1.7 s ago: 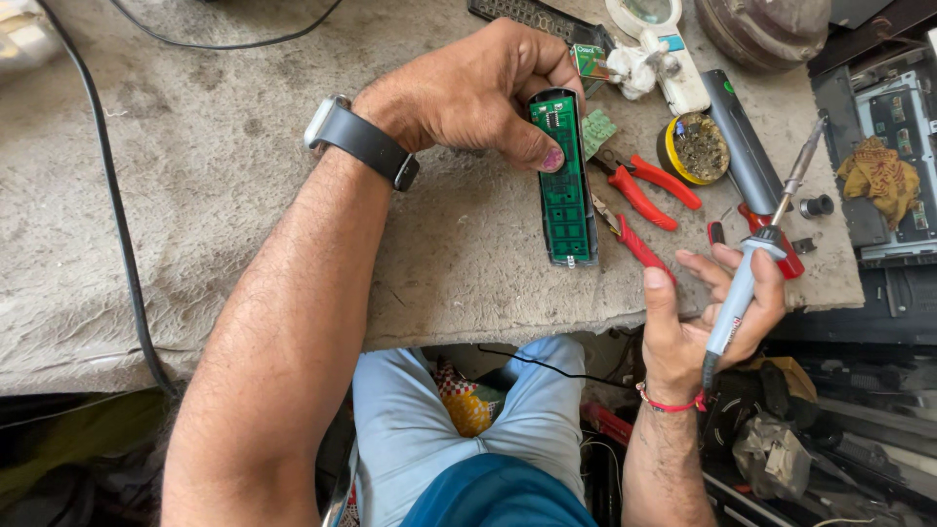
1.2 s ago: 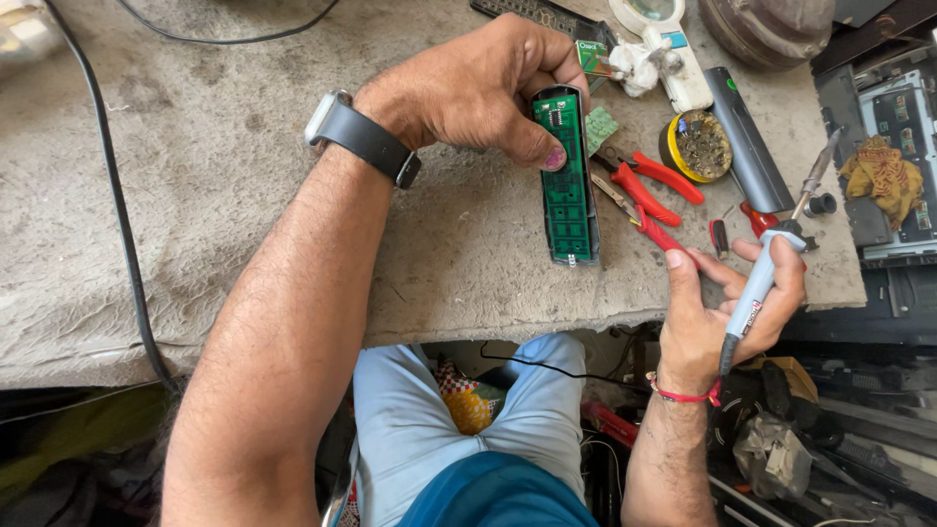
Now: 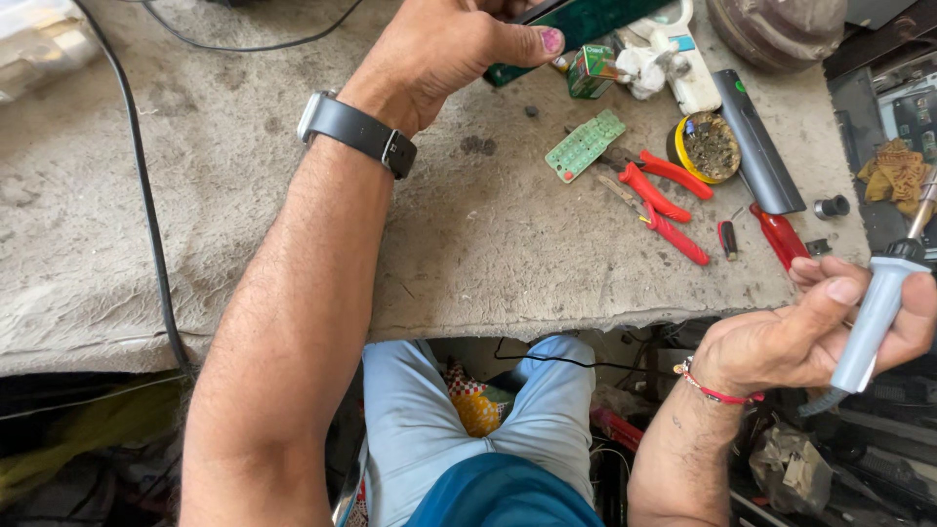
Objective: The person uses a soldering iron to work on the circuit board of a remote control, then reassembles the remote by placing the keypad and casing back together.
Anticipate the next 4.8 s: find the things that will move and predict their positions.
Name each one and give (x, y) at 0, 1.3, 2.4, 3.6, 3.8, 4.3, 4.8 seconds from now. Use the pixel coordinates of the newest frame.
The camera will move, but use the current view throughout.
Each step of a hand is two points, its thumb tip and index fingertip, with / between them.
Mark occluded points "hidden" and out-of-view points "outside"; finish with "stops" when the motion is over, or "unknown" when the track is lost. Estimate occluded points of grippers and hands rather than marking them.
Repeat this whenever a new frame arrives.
remote back casing with green circuit board: (583, 21) (541, 88) (536, 94) stops
soldering iron with pale blue handle: (896, 275) (678, 259) (664, 258) stops
left hand: (558, 63)/(551, 35) (538, 128)/(547, 82) (535, 129)/(541, 87) (539, 128)/(542, 84) (539, 128)/(541, 82) (539, 128)/(539, 89) (537, 128)/(538, 91)
right hand: (848, 284)/(906, 276) (690, 276)/(716, 267) (676, 274)/(697, 261) stops

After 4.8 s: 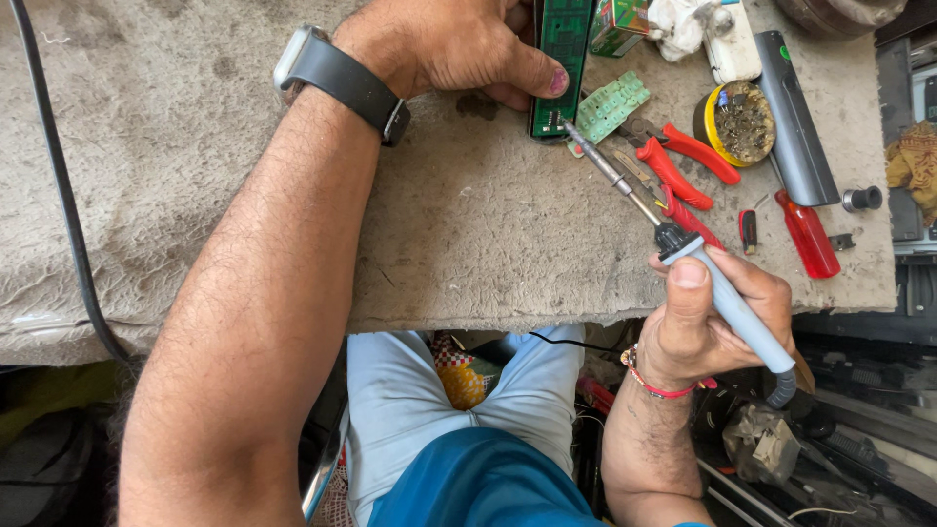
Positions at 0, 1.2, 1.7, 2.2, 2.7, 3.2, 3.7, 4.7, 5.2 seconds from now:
remote back casing with green circuit board: (561, 50) (560, 51) (560, 54) (567, 51) (565, 51) (558, 51) (508, 42) outside outside
soldering iron with pale blue handle: (684, 252) (681, 255) (690, 257) (683, 252) (682, 251) (718, 257) (912, 410) hidden hidden
light green rubber keypad: (609, 110) (609, 110) (609, 110) (609, 110) (609, 110) (609, 110) (609, 110) (609, 110) (689, 40)
left hand: (559, 87)/(562, 42) (559, 85)/(552, 51) (558, 86)/(545, 60) (562, 84)/(541, 72) (561, 85)/(542, 61) (555, 85)/(539, 62) (513, 23)/(517, 2) outside outside
right hand: (697, 270)/(720, 260) (696, 272)/(719, 262) (708, 274)/(726, 265) (701, 269)/(721, 259) (703, 268)/(721, 260) (739, 275)/(745, 268) outside/(906, 406) (714, 162)/(719, 146) (639, 37)/outside

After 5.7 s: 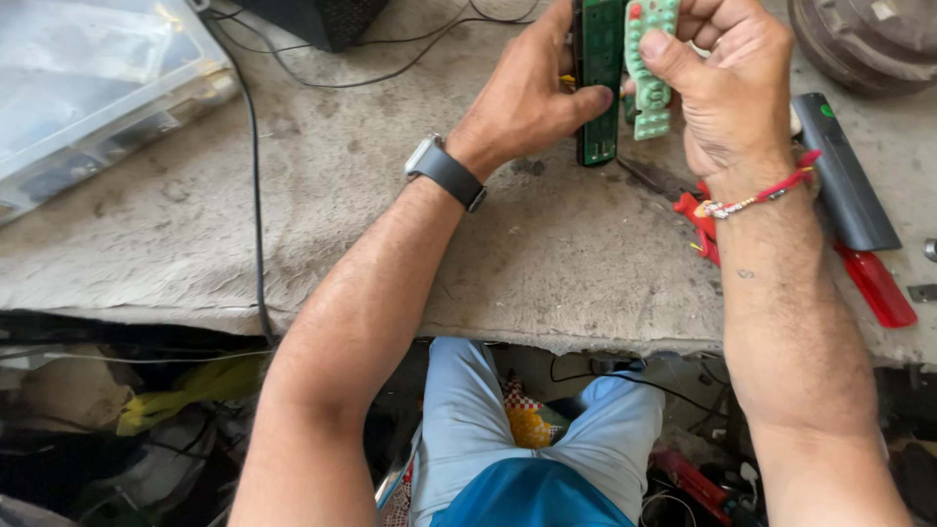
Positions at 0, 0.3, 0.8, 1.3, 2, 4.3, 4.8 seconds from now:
remote back casing with green circuit board: (599, 73) (616, 79) (619, 86) (622, 90) (628, 91) (644, 92) (598, 52)
light green rubber keypad: (650, 66) (642, 80) (647, 81) (648, 87) (651, 86) hidden hidden
left hand: (613, 98)/(609, 11) (627, 107)/(631, 19) (626, 118)/(633, 20) (627, 123)/(640, 26) (645, 106)/(648, 31) (652, 96)/(638, 39) (596, 59)/(587, 5)

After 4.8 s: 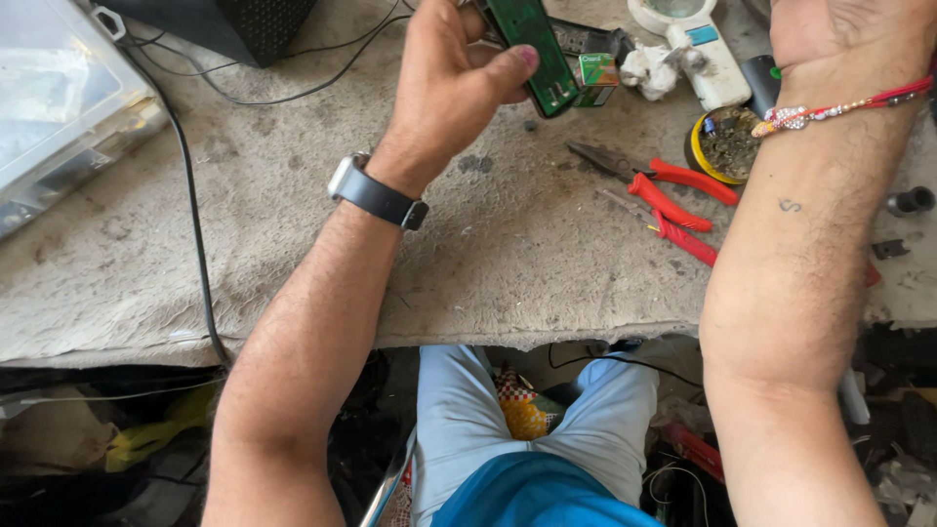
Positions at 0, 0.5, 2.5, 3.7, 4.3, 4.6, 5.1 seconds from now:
remote back casing with green circuit board: (527, 38) (502, 20) (575, 65) (444, 61) hidden hidden hidden
light green rubber keypad: hidden outside hidden hidden (542, 156) (519, 170) (519, 170)
black remote front casing with button holes: hidden hidden hidden (540, 12) (525, 127) (529, 127) (502, 128)
crumpled white cloth: (657, 69) (657, 69) (657, 69) (657, 69) (657, 69) (655, 43) (459, 118)
left hand: (525, 46)/outside (513, 35)/outside (583, 67)/(567, 43) outside unknown

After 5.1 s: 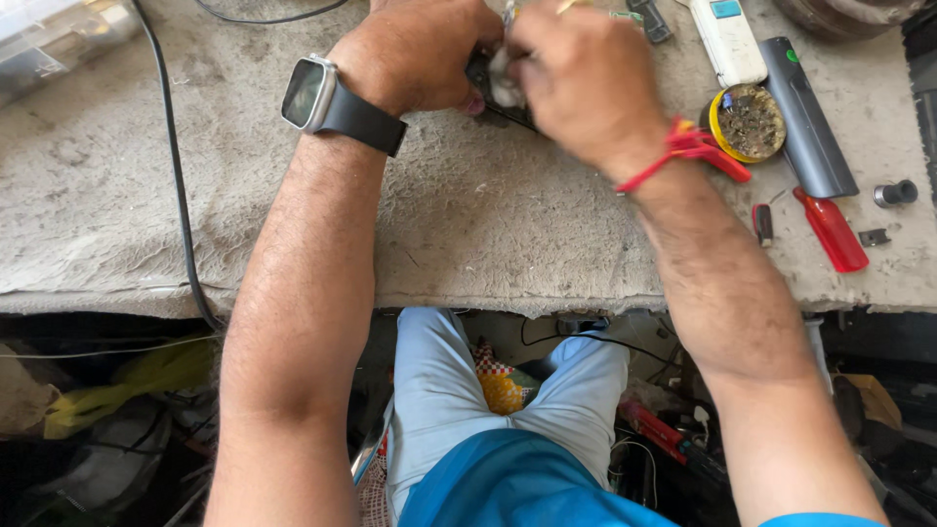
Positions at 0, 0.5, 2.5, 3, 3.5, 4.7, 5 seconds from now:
black remote front casing with button holes: (498, 97) (523, 108) hidden hidden (521, 107) (548, 94) (548, 93)
crumpled white cloth: (507, 76) (561, 136) (539, 136) (529, 130) (525, 114) (631, 86) (669, 94)
right hand: (530, 53)/(525, 49) (548, 130)/(540, 130) (546, 135)/(545, 127) (539, 124)/(546, 121) (536, 122)/(550, 109) (652, 74)/(646, 61) (703, 74)/(694, 53)

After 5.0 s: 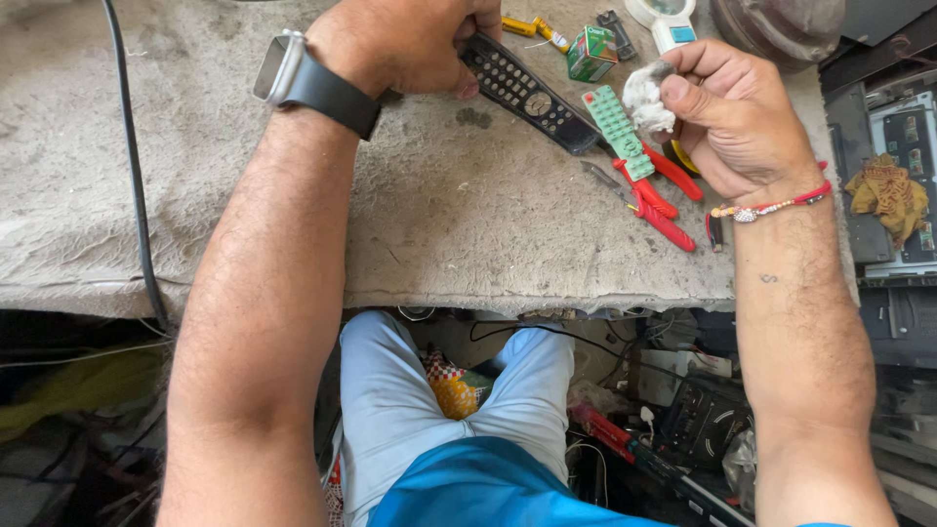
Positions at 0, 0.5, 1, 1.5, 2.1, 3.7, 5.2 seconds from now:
remote back casing with green circuit board: hidden (387, 64) (387, 64) (387, 64) (387, 64) hidden (550, 35)
light green rubber keypad: (618, 132) (633, 125) (595, 28) (542, 14) (544, 52) (604, 46) (622, 41)
black remote front casing with button holes: (527, 94) (527, 88) (527, 82) (519, 72) (525, 74) (556, 56) (543, 60)
crumpled white cloth: (649, 100) (665, 61) stops
right hand: (673, 86)/(665, 67) (632, 106)/(651, 101) (584, 17)/(588, 10) (531, 73)/(530, 53) (559, 59)/(561, 29) (602, 23)/(526, 31) (563, 72)/(535, 35)

